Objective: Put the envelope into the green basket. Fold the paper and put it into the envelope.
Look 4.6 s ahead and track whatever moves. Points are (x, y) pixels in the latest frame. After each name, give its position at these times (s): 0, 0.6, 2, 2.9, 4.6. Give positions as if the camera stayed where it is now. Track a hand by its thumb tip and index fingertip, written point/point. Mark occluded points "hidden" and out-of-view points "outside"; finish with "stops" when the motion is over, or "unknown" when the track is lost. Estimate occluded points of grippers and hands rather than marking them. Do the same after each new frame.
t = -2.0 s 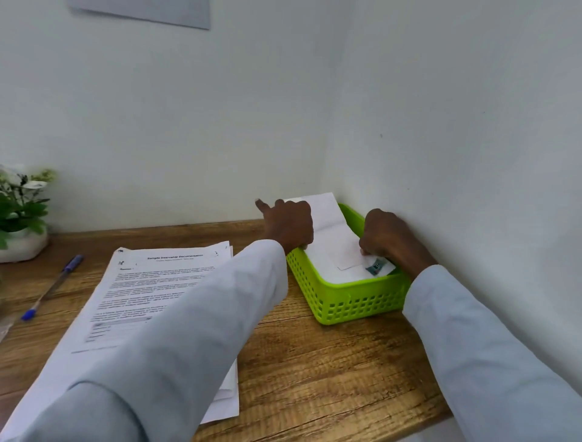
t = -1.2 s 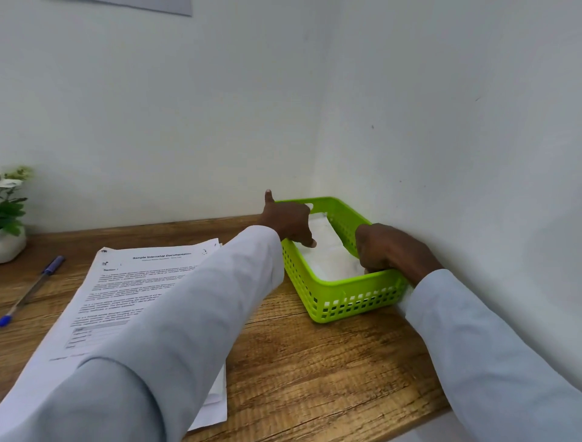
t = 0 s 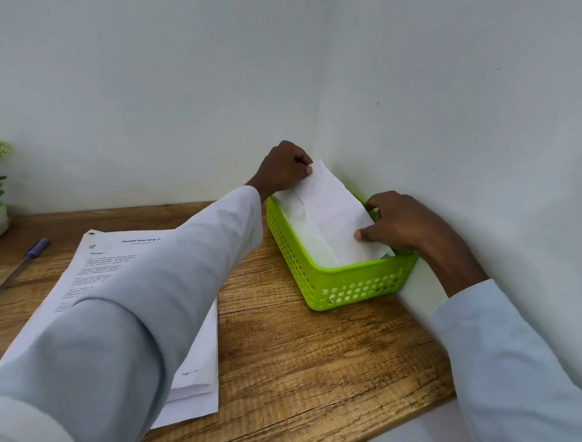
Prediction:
white envelope with stamp: (336, 217) (327, 237) (319, 237) stops
printed paper document: (100, 278) (100, 278) (100, 278) (105, 315) (66, 309)
left hand: (305, 170)/(311, 169) (324, 207)/(322, 201) (222, 201)/(225, 198) (75, 288)/(61, 292) (8, 243)/(47, 251)
right hand: (352, 236)/(365, 216) (346, 262)/(345, 220) (245, 193)/(266, 187) (174, 273)/(206, 252) (181, 258)/(161, 255)

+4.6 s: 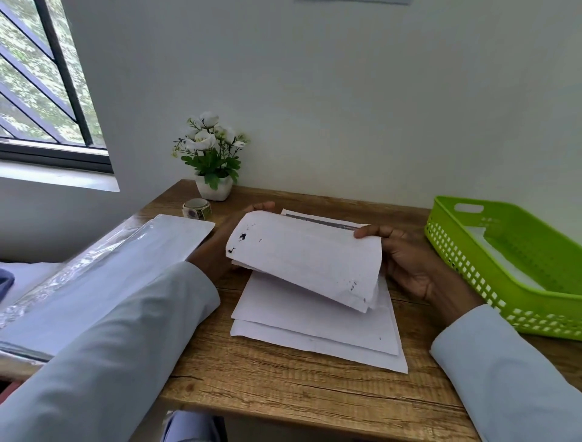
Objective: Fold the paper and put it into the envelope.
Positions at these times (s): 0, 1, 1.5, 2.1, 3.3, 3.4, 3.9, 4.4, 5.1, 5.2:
printed paper document: (305, 257) (322, 232) (324, 241) (337, 229) (344, 233) (337, 238) (341, 231) (351, 217) (328, 227) (328, 228)
left hand: (256, 203)/(266, 215) (292, 233)/(291, 210) (291, 243)/(294, 214) (308, 230)/(300, 219) (323, 246)/(328, 239) (327, 246)/(332, 235) (333, 262)/(334, 239) (293, 238)/(296, 232) (204, 248)/(159, 221) (200, 251)/(160, 220)
right hand: (361, 244)/(355, 237) (363, 236)/(363, 212) (362, 232)/(367, 217) (370, 214)/(375, 205) (354, 207)/(353, 204) (350, 210)/(346, 208) (369, 202)/(366, 198) (347, 218)/(350, 209) (332, 226)/(339, 213) (334, 227)/(340, 215)

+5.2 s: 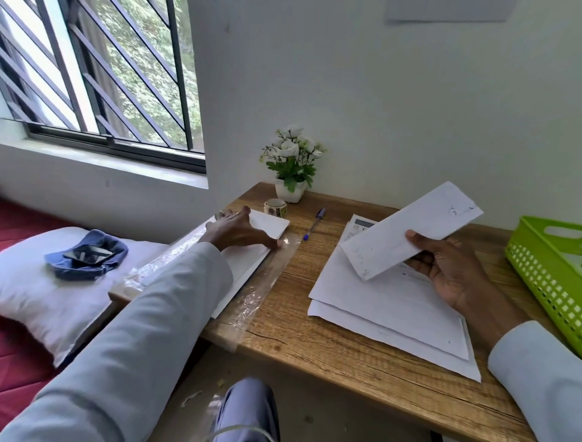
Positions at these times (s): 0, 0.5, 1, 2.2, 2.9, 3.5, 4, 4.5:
printed paper document: (409, 230) (412, 233) (412, 240) (437, 292) (444, 275) (438, 286) (432, 283) (440, 244)
plain white envelope: (240, 258) (242, 254) (249, 251) (397, 211) (380, 245) (377, 249) (348, 232) (381, 243)
left hand: (281, 243)/(248, 214) (269, 239)/(248, 207) (254, 212)/(247, 212) (321, 183)/(327, 180) (389, 216)/(392, 219) (387, 222)/(400, 217) (433, 281)/(414, 188) (431, 231)/(416, 208)
right hand: (407, 234)/(414, 223) (409, 237)/(416, 228) (410, 240)/(415, 231) (431, 224)/(414, 237) (437, 230)/(429, 228) (424, 232)/(414, 234) (426, 227)/(427, 230) (463, 198)/(442, 208)

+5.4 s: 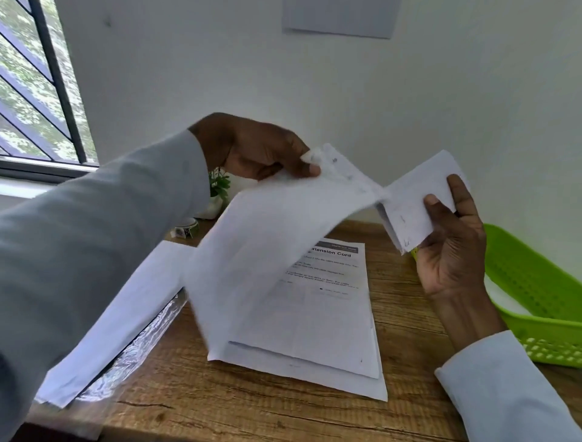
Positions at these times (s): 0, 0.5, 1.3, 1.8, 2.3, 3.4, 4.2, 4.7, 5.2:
printed paper document: (421, 200) (394, 223) (381, 220) (367, 229) (367, 226) (368, 211) (373, 225) (368, 229) (385, 235)
plain white envelope: (268, 237) (263, 299) (263, 302) (263, 302) (258, 310) stops
left hand: (313, 174)/(315, 190) (320, 257)/(310, 263) (310, 253)/(316, 252) (306, 256)/(319, 245) (307, 249)/(311, 263) (303, 245)/(314, 257) (301, 262)/(311, 269) (301, 259)/(312, 265) (310, 240)/(315, 253)
right hand: (420, 202)/(441, 180) (378, 228)/(424, 196) (343, 248)/(421, 197) (340, 245)/(400, 211) (340, 248)/(406, 214) (334, 259)/(359, 218) (336, 258)/(350, 244) (331, 268)/(339, 252) (339, 271)/(344, 251)

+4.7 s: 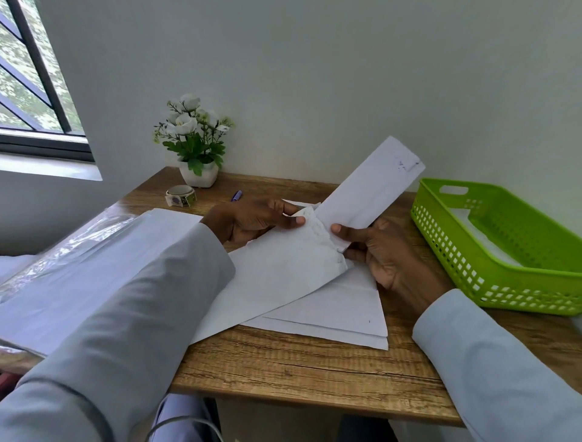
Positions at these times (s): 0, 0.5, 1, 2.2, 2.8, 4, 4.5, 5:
printed paper document: (369, 190) (387, 194) (396, 169) (389, 188) (382, 193) (364, 180) hidden hidden
plain white envelope: (262, 276) (264, 275) (270, 275) (270, 280) (271, 279) (289, 273) (289, 277) (287, 278)
left hand: (301, 222)/(313, 228) (310, 203)/(316, 215) (312, 201)/(322, 208) (320, 206)/(325, 217) (309, 212)/(313, 217) (318, 183)/(322, 186) (326, 186)/(325, 190) (324, 189)/(320, 193)
right hand: (332, 230)/(339, 215) (340, 233)/(345, 214) (349, 222)/(362, 201) (344, 260)/(349, 216) (366, 208)/(365, 202) (382, 185)/(387, 174) (348, 200)/(344, 206) (348, 206)/(360, 178)

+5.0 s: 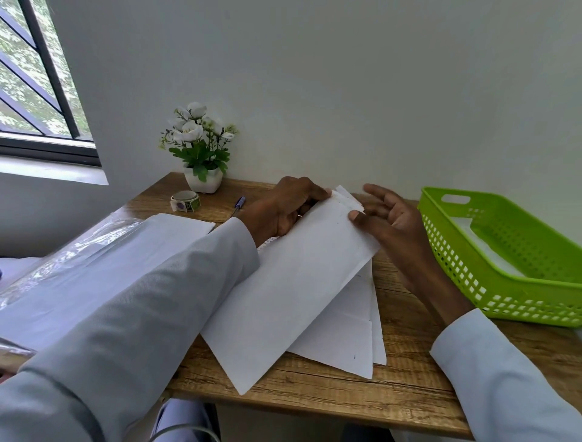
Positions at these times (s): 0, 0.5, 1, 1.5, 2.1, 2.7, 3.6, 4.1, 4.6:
plain white envelope: (289, 284) (301, 290) (303, 301) (306, 310) (303, 317) (297, 297) (392, 180) (345, 252) (288, 265)
left hand: (327, 196)/(323, 201) (326, 203)/(329, 201) (321, 203)/(323, 204) (328, 213)/(330, 207) (334, 214)/(333, 214) (325, 196)/(325, 200) (289, 137)/(298, 153) (278, 207)/(285, 209) (246, 239)/(253, 231)
right hand: (350, 213)/(363, 186) (357, 215)/(352, 210) (370, 223)/(359, 215) (354, 214)/(355, 212) (339, 218)/(342, 217) (361, 212)/(364, 214) (405, 71)/(398, 70) (259, 263)/(256, 254) (245, 212)/(243, 212)

